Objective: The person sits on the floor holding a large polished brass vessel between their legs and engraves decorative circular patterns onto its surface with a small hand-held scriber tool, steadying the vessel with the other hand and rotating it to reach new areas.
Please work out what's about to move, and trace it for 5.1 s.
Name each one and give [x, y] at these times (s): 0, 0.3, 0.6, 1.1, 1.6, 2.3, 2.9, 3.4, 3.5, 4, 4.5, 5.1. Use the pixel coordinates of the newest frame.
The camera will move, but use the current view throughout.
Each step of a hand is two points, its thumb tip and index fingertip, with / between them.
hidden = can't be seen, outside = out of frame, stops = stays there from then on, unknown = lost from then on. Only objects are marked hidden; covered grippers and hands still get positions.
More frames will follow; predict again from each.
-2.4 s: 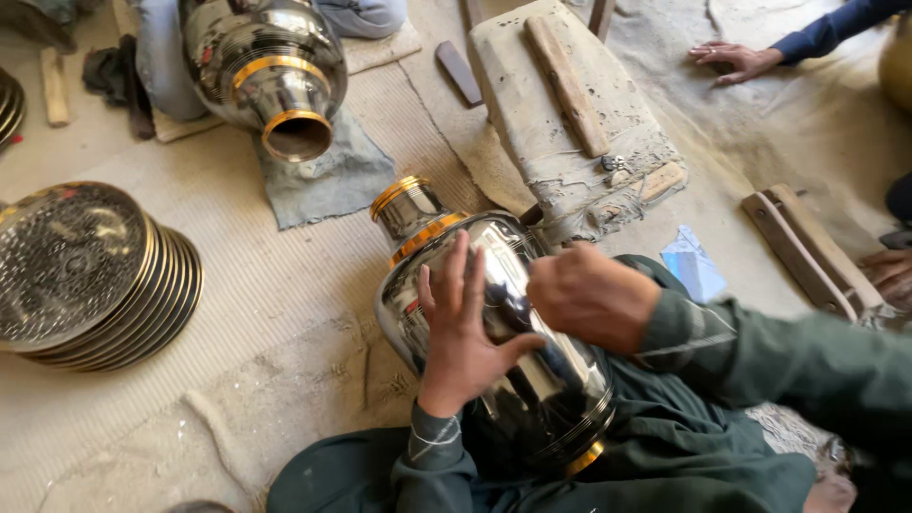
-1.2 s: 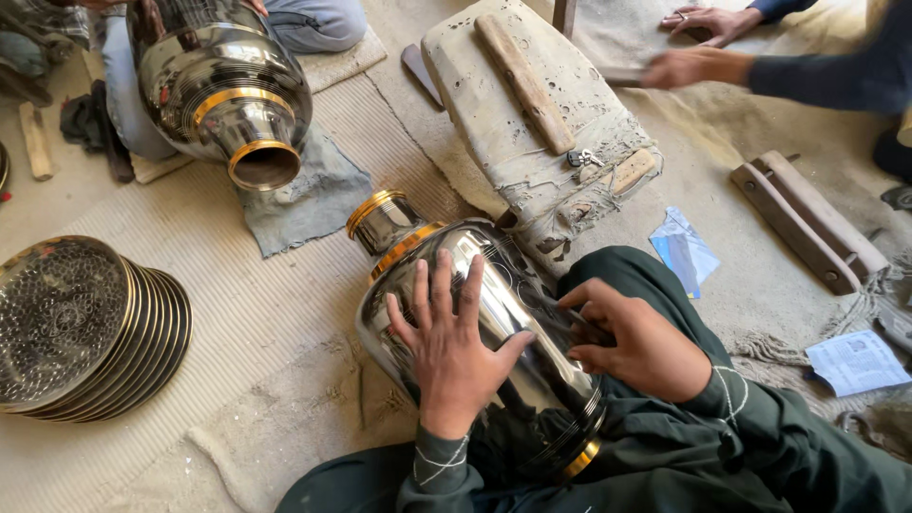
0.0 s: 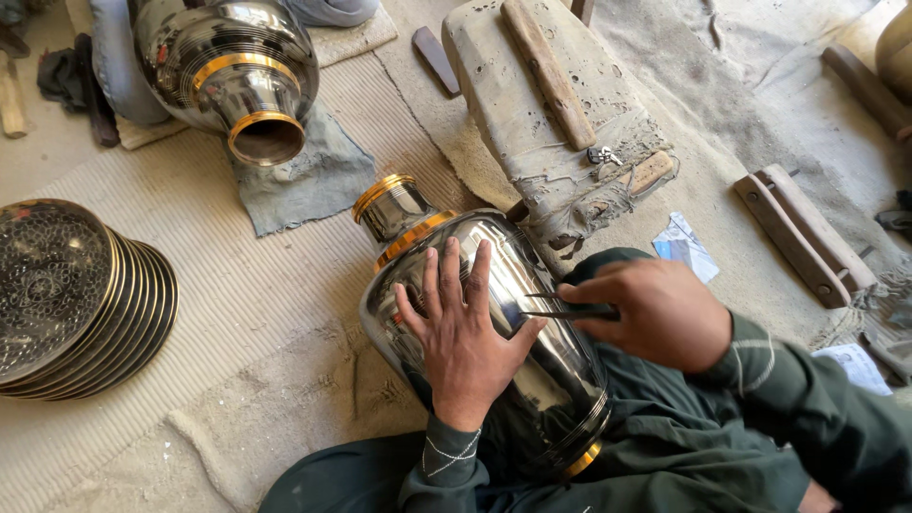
two-pronged metal scriber: [573, 306] [554, 298] [535, 290] [527, 326] [558, 314] [595, 299] [584, 319] [583, 317] [584, 315] [550, 295] [536, 290] [544, 323]
left hand: [545, 322]/[481, 243] [554, 344]/[486, 247] [554, 350]/[484, 250] [552, 346]/[495, 248] [548, 343]/[478, 255] [354, 278]/[360, 253] [546, 328]/[485, 245] [543, 323]/[476, 241] [542, 323]/[474, 241] [461, 293]/[414, 243] [469, 291]/[418, 242] [472, 292]/[423, 245]
right hand: [575, 331]/[553, 296] [555, 313]/[549, 302] [541, 299]/[518, 287] [537, 347]/[550, 337] [525, 307]/[537, 278] [584, 316]/[597, 288] [586, 340]/[579, 301] [581, 334]/[574, 303] [579, 333]/[576, 303] [568, 298]/[541, 286] [553, 303]/[536, 288] [558, 346]/[552, 322]

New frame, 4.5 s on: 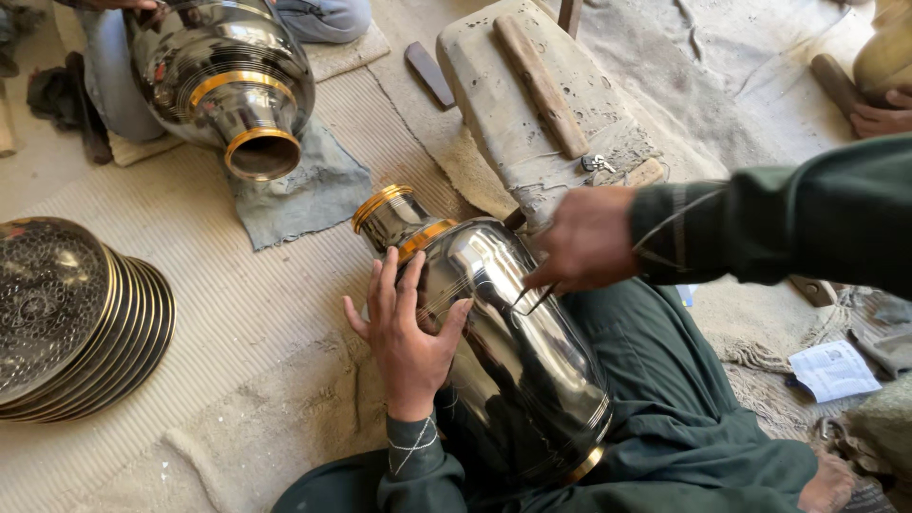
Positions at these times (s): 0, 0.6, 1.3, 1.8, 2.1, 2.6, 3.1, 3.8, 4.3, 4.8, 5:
dark polished vase with gold bands: [487, 336] [486, 337] [486, 339] [485, 337] [490, 340] [489, 340] [488, 341] [484, 345] [482, 344] [503, 349] [501, 352]
two-pronged metal scriber: [536, 296] [544, 328] [587, 319] [597, 301] [587, 326] [579, 325] [568, 311] [560, 313] [538, 333] [595, 345] [620, 350]
left hand: [470, 299]/[420, 252] [474, 300]/[424, 255] [357, 292]/[355, 270] [358, 289]/[340, 269] [514, 320]/[450, 255] [539, 335]/[481, 256] [529, 328]/[468, 259] [453, 339]/[433, 262] [462, 341]/[436, 264] [453, 348]/[427, 274] [467, 335]/[432, 284]
right hand: [553, 308]/[536, 294] [559, 350]/[552, 328] [574, 347]/[570, 280] [583, 316]/[598, 286] [583, 349]/[580, 310] [575, 344]/[564, 313] [577, 328]/[550, 305] [565, 327]/[579, 321] [554, 357]/[550, 335] [545, 324]/[556, 328] [610, 373]/[615, 322]

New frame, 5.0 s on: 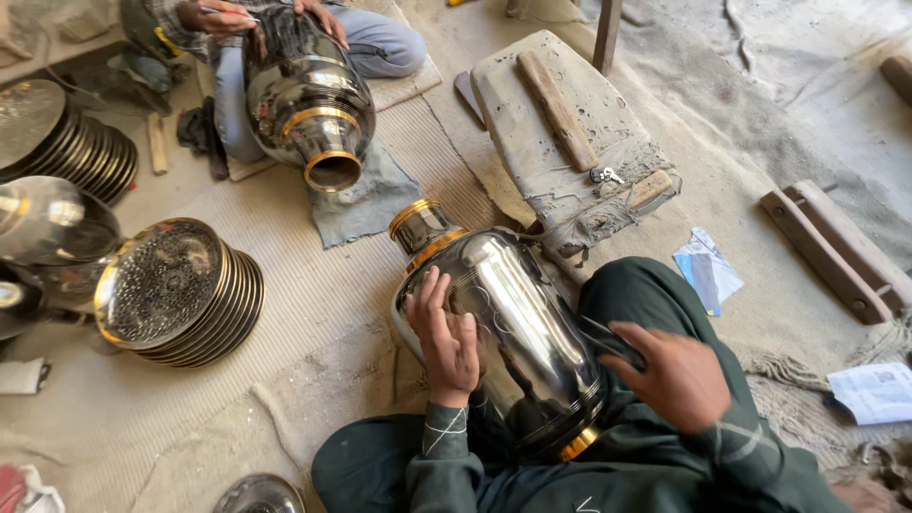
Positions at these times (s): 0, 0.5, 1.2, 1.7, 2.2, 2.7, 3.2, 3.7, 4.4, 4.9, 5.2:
dark polished vase with gold bands: [497, 333] [495, 315] [502, 312] [498, 312] [497, 318] [492, 315] [493, 315] [495, 319] [498, 330] [503, 320] [503, 316]
two-pronged metal scriber: [610, 342] [634, 335] [593, 321] [592, 320] [559, 317] [586, 311] [564, 335] [583, 335] [607, 336] [611, 337] [596, 334]
left hand: [468, 316]/[445, 275] [634, 430]/[631, 422] [560, 335]/[504, 269] [566, 331]/[505, 266] [514, 302]/[497, 269] [509, 292]/[499, 260] [513, 290]/[504, 256] [512, 290]/[497, 259] [395, 275]/[408, 269] [560, 350]/[511, 280] [559, 340]/[506, 271]
right hand: [598, 361]/[609, 318] [639, 354]/[635, 337] [597, 339]/[578, 309] [599, 337]/[577, 310] [591, 320]/[559, 310] [595, 325]/[572, 308] [564, 346]/[578, 362] [570, 313]/[577, 299] [611, 359]/[597, 327] [594, 357]/[588, 322] [595, 346]/[588, 323]

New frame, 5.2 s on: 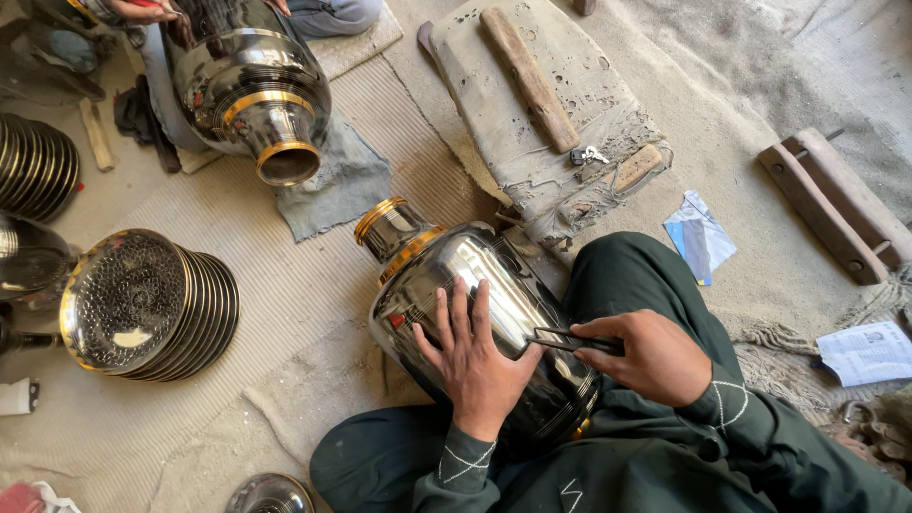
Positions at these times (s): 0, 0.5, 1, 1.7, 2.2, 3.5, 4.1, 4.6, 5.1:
two-pronged metal scriber: [577, 341] [577, 336] [569, 332] [525, 327] [552, 344] [591, 350] [598, 346] [577, 343] [576, 340]
left hand: [541, 344]/[480, 280] [543, 343]/[480, 281] [546, 339]/[479, 283] [480, 294]/[469, 262] [481, 294]/[469, 260] [357, 297]/[388, 280] [538, 352]/[483, 286] [541, 349]/[487, 284] [545, 352]/[492, 287]
right hand: [576, 356]/[570, 327] [576, 353]/[571, 326] [579, 346]/[566, 324] [535, 325]/[528, 319] [555, 351]/[552, 334] [590, 376]/[583, 318] [580, 366]/[576, 326] [574, 360]/[571, 330] [577, 358]/[568, 325]

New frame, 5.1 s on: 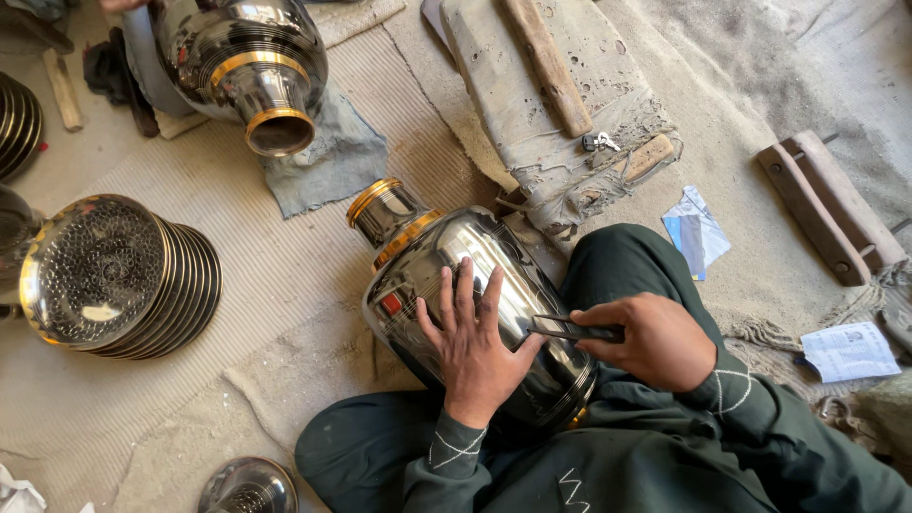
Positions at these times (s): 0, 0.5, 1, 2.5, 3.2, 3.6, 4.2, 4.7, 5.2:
two-pronged metal scriber: [577, 329] [566, 325] [556, 320] [600, 324] [594, 322] [574, 336] [573, 334] [533, 312] [553, 305]
left hand: [544, 341]/[496, 272] [488, 280]/[473, 245] [490, 279]/[473, 244] [348, 282]/[382, 265] [537, 339]/[486, 272] [537, 336]/[494, 268] [540, 337]/[496, 270] [477, 269]/[456, 237] [485, 268]/[463, 235]
right hand: [578, 348]/[570, 315] [571, 350]/[572, 328] [577, 332]/[563, 317] [578, 333]/[578, 314] [588, 347]/[586, 307] [576, 353]/[562, 321] [575, 352]/[559, 317] [566, 321]/[543, 309] [575, 313]/[550, 293]

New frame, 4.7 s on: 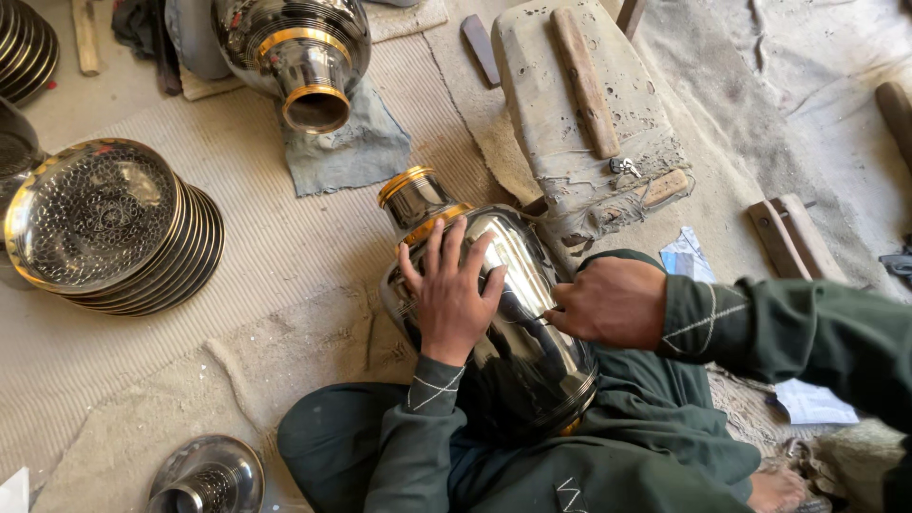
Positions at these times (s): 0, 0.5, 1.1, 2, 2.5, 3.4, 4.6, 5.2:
two-pronged metal scriber: [549, 313] [565, 311] [543, 326] [592, 333] [598, 337] [590, 341] [554, 313] [545, 328]
left hand: [502, 265]/[485, 231] [511, 265]/[494, 231] [511, 262]/[496, 229] [401, 264]/[393, 244] [397, 247]/[400, 252] [552, 341]/[518, 268] [519, 274]/[501, 231] [523, 272]/[505, 231]
right hand: [581, 324]/[559, 312] [587, 320]/[563, 300] [550, 334]/[560, 347] [580, 356]/[572, 311] [601, 364]/[589, 320] [592, 356]/[583, 324] [572, 310]/[550, 299] [550, 343]/[563, 347]

